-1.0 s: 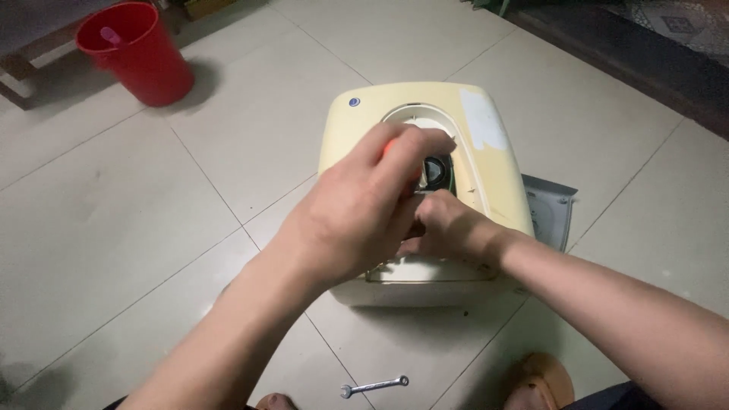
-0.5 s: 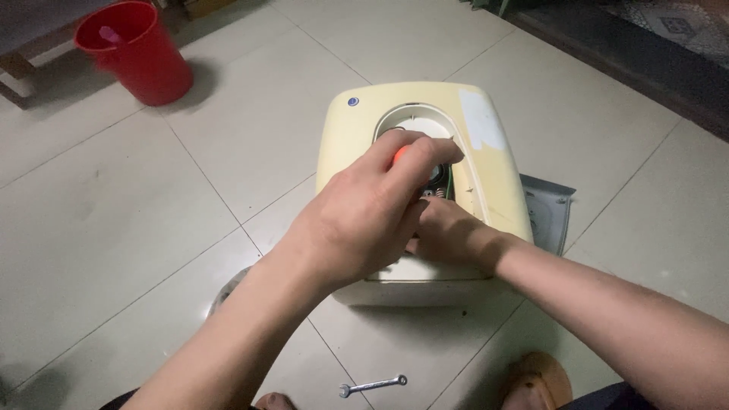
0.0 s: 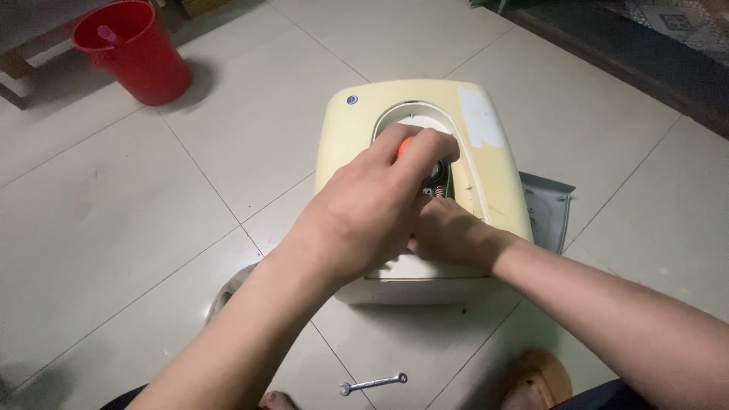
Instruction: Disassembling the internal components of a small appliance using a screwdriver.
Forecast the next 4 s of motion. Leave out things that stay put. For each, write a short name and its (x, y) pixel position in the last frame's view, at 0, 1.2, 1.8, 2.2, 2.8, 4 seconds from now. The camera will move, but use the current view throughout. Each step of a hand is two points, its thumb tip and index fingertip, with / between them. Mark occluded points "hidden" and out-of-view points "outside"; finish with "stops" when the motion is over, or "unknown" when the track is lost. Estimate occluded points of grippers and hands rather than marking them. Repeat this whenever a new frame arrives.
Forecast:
orange-handled screwdriver: (406, 150) (469, 147) (406, 133) (436, 147) (414, 146) (410, 169)
left hand: (419, 203)/(445, 152) (461, 226)/(482, 155) (412, 178)/(418, 125) (456, 225)/(457, 156) (431, 193)/(431, 148) (432, 177)/(413, 138)
right hand: (405, 237)/(403, 235) (393, 236)/(385, 219) (397, 238)/(397, 234) (410, 220)/(407, 213) (427, 203)/(422, 188) (410, 213)/(403, 158)

